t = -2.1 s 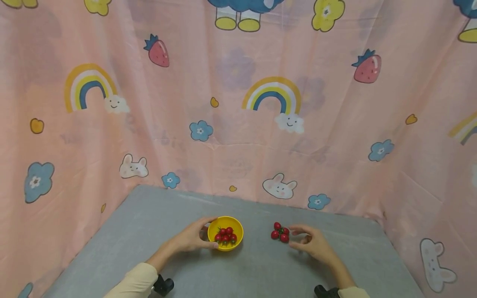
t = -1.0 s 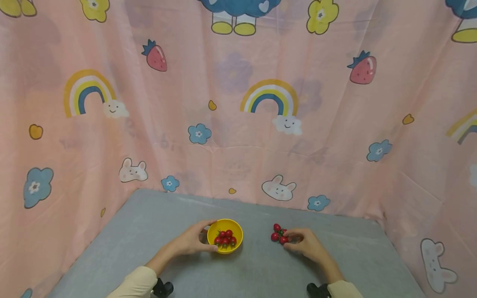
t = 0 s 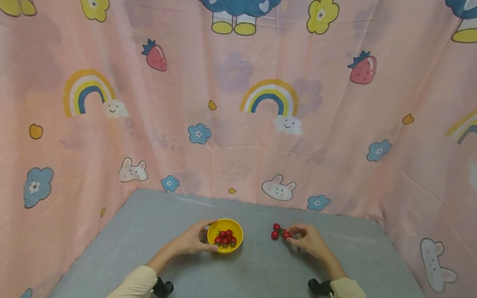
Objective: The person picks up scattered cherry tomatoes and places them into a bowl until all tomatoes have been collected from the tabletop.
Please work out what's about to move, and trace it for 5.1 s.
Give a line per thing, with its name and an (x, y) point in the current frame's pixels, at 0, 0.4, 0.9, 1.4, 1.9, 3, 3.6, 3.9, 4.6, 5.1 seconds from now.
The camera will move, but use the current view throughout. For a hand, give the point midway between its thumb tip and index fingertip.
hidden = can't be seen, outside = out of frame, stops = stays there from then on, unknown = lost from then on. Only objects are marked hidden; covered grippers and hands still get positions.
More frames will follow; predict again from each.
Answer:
red cherry tomato: (287, 236) (288, 232) (280, 227) (265, 224) (252, 224) (236, 236) stops
right hand: (292, 235) (292, 231) (284, 227) (271, 224) (258, 223) (248, 225) (278, 224) (295, 225) (292, 228) (289, 232)

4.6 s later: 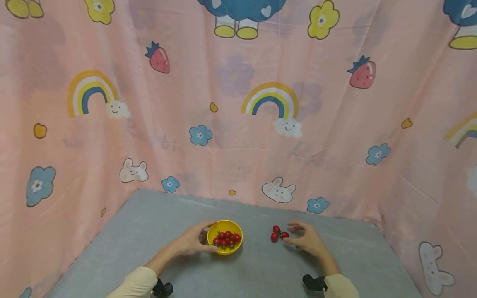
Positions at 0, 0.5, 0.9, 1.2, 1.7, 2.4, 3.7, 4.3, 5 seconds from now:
red cherry tomato: (285, 235) (285, 235) (285, 234) (287, 235) (289, 233) (291, 231) (269, 223) (254, 222) (239, 225)
right hand: (292, 230) (289, 234) (289, 234) (290, 234) (293, 232) (295, 230) (274, 224) (259, 223) (245, 225)

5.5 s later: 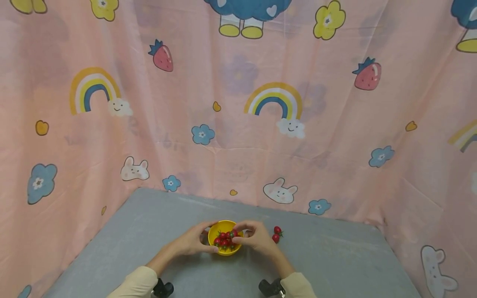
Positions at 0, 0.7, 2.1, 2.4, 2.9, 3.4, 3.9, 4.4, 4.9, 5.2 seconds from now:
red cherry tomato: (276, 238) hidden (274, 239) (275, 239) (275, 238) (278, 234) (276, 229) (271, 225) (261, 223) (255, 223)
right hand: (240, 232) (264, 231) (279, 239) (280, 239) (282, 238) (284, 234) (282, 229) (277, 225) (267, 224) (261, 224)

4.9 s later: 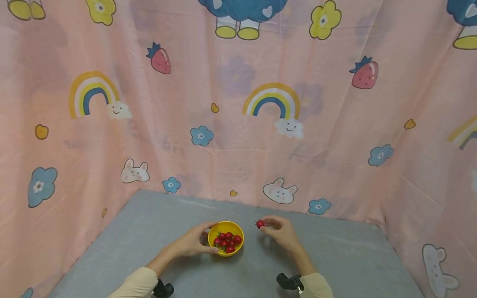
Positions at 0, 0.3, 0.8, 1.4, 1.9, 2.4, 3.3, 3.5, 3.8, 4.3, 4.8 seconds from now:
red cherry tomato: (260, 223) (254, 224) (244, 224) (233, 230) hidden hidden hidden hidden hidden hidden hidden
red cherry tomato: (275, 230) (275, 230) (275, 230) (275, 230) (275, 230) (275, 230) (275, 231) (274, 231) (275, 230) (276, 229) (265, 224)
right hand: (266, 224) (260, 224) (250, 224) (242, 227) (261, 225) (283, 226) (280, 231) (279, 231) (280, 230) (281, 229) (270, 225)

